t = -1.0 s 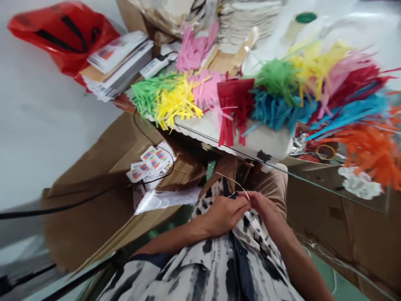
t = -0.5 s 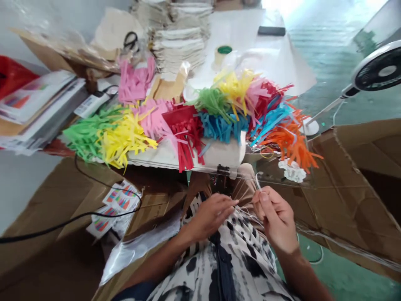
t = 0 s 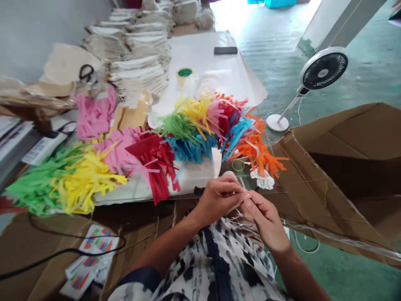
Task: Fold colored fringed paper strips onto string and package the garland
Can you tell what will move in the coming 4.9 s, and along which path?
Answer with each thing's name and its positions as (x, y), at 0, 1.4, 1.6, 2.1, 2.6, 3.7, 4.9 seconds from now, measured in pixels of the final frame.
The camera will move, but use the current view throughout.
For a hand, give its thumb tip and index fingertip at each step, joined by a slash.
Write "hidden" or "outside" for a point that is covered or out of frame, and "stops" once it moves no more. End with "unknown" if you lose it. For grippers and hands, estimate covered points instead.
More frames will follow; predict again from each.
white string: (243, 216) (253, 224) (247, 225) (241, 229) (244, 234) (227, 213) (224, 213)
orange paper tassel: hidden (237, 196) (230, 195) (228, 200) (230, 206) (209, 187) (197, 187)
left hand: (251, 195)/(248, 199) (232, 147)/(231, 146) (238, 162)/(233, 161) (228, 165)/(226, 167) (225, 165)/(228, 170) (203, 159)/(206, 162) (199, 157)/(202, 160)
right hand: (245, 199)/(238, 206) (236, 170)/(229, 172) (231, 172)/(232, 179) (227, 175)/(227, 182) (230, 177)/(230, 178) (229, 162)/(223, 172) (217, 169)/(212, 175)

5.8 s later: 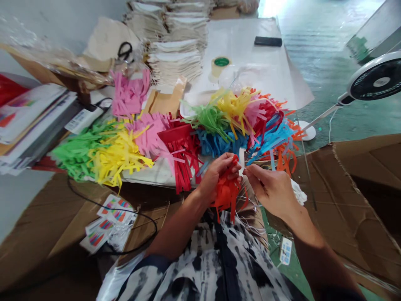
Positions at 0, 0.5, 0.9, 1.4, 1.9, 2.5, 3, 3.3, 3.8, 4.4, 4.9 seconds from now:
white string: (252, 222) (251, 216) (254, 216) (261, 212) (259, 210) (258, 214) (265, 217) (261, 220) (257, 216) stops
orange paper tassel: (227, 191) (231, 194) (230, 201) (233, 197) (236, 184) (238, 189) (234, 188) (234, 187) stops
blue paper tassel: hidden hidden hidden hidden (283, 138) (297, 142) (274, 171) (266, 180) (258, 179) (257, 177) (257, 175)
left hand: (237, 158)/(234, 162) (242, 158)/(240, 163) (246, 171)/(249, 168) (259, 174)/(260, 168) (258, 165)/(252, 162) (265, 158)/(266, 160) (276, 163)/(270, 157) (269, 161)/(261, 158) (261, 153)/(258, 149) (260, 156)/(251, 153) (255, 151)/(247, 151)
right hand: (248, 174)/(249, 182) (246, 172)/(248, 180) (247, 174)/(243, 172) (276, 171)/(272, 173) (281, 173)/(275, 176) (273, 168)/(266, 164) (267, 166)/(267, 169) (263, 171)/(261, 172) (258, 168)/(258, 170) (257, 167)/(258, 169) (260, 161)/(258, 162)

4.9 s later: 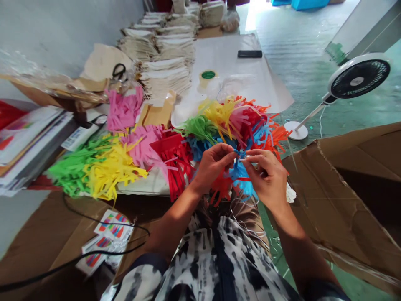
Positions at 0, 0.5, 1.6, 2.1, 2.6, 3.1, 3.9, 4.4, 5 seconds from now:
white string: (244, 216) (245, 215) (251, 217) (253, 215) (255, 215) (272, 199) (260, 231) (258, 233) (256, 232)
orange paper tassel: (221, 188) (221, 188) (226, 191) (229, 185) (217, 184) (238, 195) (242, 200) (245, 203) (246, 199)
blue paper tassel: (242, 176) (241, 174) (245, 176) (248, 179) (255, 184) (240, 173) (222, 179) stops
left hand: (238, 154)/(233, 154) (242, 159)/(240, 159) (250, 164)/(242, 158) (244, 151)/(237, 149) (260, 169)/(266, 159) (240, 159)/(229, 168) (238, 152)/(235, 152) (239, 142)/(248, 140) (235, 143)/(245, 142)
right hand: (245, 162)/(244, 163) (247, 160)/(245, 162) (249, 169)/(248, 169) (245, 172)/(243, 166) (266, 162)/(261, 166) (284, 154)/(281, 162) (251, 150)/(246, 147) (246, 154)/(239, 150) (243, 153)/(237, 152)

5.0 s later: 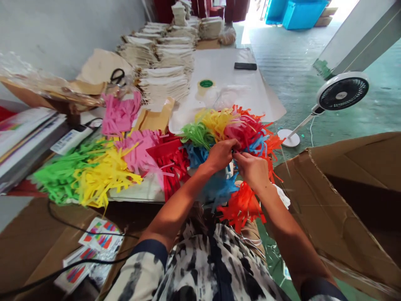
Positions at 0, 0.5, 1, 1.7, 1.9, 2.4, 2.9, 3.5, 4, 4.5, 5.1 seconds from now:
white string: (252, 241) (254, 246) (256, 232) (258, 208) (257, 205) (255, 198) (253, 168) (242, 158) (249, 243) (248, 242) (257, 191)
orange paper tassel: (242, 207) (244, 208) (243, 211) (241, 218) (241, 217) (240, 215) (240, 215) (239, 212) (240, 212) (240, 213) (237, 189)
blue paper tassel: (219, 187) (220, 190) (221, 194) (222, 204) (220, 205) (219, 205) (219, 208) (218, 203) (219, 202) (220, 206) (239, 162)
red paper tassel: (247, 138) (246, 140) (243, 152) (236, 178) (234, 179) (231, 180) (231, 173) (226, 176) (230, 175) (232, 177) (231, 173)
left hand: (232, 150)/(241, 149) (228, 149)/(241, 145) (227, 148)/(239, 146) (255, 166)/(250, 161) (254, 168)/(248, 162) (248, 167)/(243, 162) (242, 165)/(243, 163) (238, 155)/(230, 155) (244, 157)/(238, 152) (242, 157)/(241, 157) (218, 175)/(214, 183)

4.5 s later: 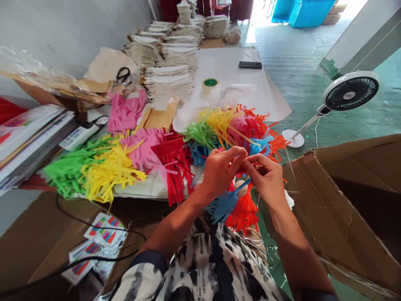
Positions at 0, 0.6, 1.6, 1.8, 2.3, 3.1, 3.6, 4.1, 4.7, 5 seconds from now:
white string: (252, 241) (261, 190) (247, 232) (245, 233) (256, 200) (253, 241) (250, 241) (247, 239) stops
orange paper tassel: (243, 212) (240, 188) (238, 194) (236, 195) (236, 193) (251, 202) (248, 204) stops
blue paper tassel: (224, 204) (243, 161) (236, 170) (234, 170) (237, 170) (252, 176) (248, 175) (244, 177) stops
red paper tassel: (236, 176) (235, 172) (215, 174) (214, 175) (213, 174) (235, 180) (237, 179) (233, 178) stops
pink paper tassel: hidden (240, 130) (238, 126) (237, 127) (234, 137) (236, 159) (220, 180) (215, 180) stops
left hand: (246, 156)/(246, 156) (222, 173)/(217, 181) (236, 141)/(239, 141) (233, 141)/(239, 135) (232, 137)/(235, 133) (250, 152)/(248, 147) (246, 163)/(240, 158) (236, 155)/(230, 154) stops
right hand: (243, 162)/(243, 164) (284, 128)/(286, 138) (240, 145)/(235, 145) (238, 145)/(232, 144) (258, 141)/(257, 141) (255, 149)/(253, 149) (245, 152)/(244, 152) (239, 154)/(238, 155) (233, 163)/(234, 167) (234, 162)/(235, 168)

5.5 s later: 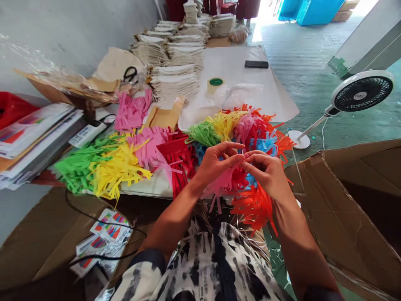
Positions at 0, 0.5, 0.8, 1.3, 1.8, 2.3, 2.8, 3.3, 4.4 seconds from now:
red paper tassel: (239, 180) (240, 180) (239, 179) (242, 184) (241, 188) (240, 188) (239, 191) stops
pink paper tassel: (221, 183) (222, 182) (223, 183) (231, 184) (230, 179) (222, 182) (220, 184) (219, 184) (221, 188)
yellow paper tassel: hidden hidden hidden (225, 125) (224, 125) (227, 126) (229, 124) (191, 119) (232, 165)
left hand: (246, 156)/(244, 148) (249, 154)/(245, 153) (248, 148)/(243, 149) (258, 176)/(255, 159) (233, 154)/(235, 157) (231, 135)/(235, 129) (222, 117)/(227, 116) (236, 119)/(257, 111) (248, 154)/(248, 151)
right hand: (240, 163)/(240, 168) (241, 164)/(241, 168) (244, 162)/(244, 156) (262, 149)/(262, 153) (276, 140)/(279, 150) (266, 143)/(268, 151) (262, 147)/(264, 153) (261, 149)/(264, 157) (248, 155)/(247, 156)

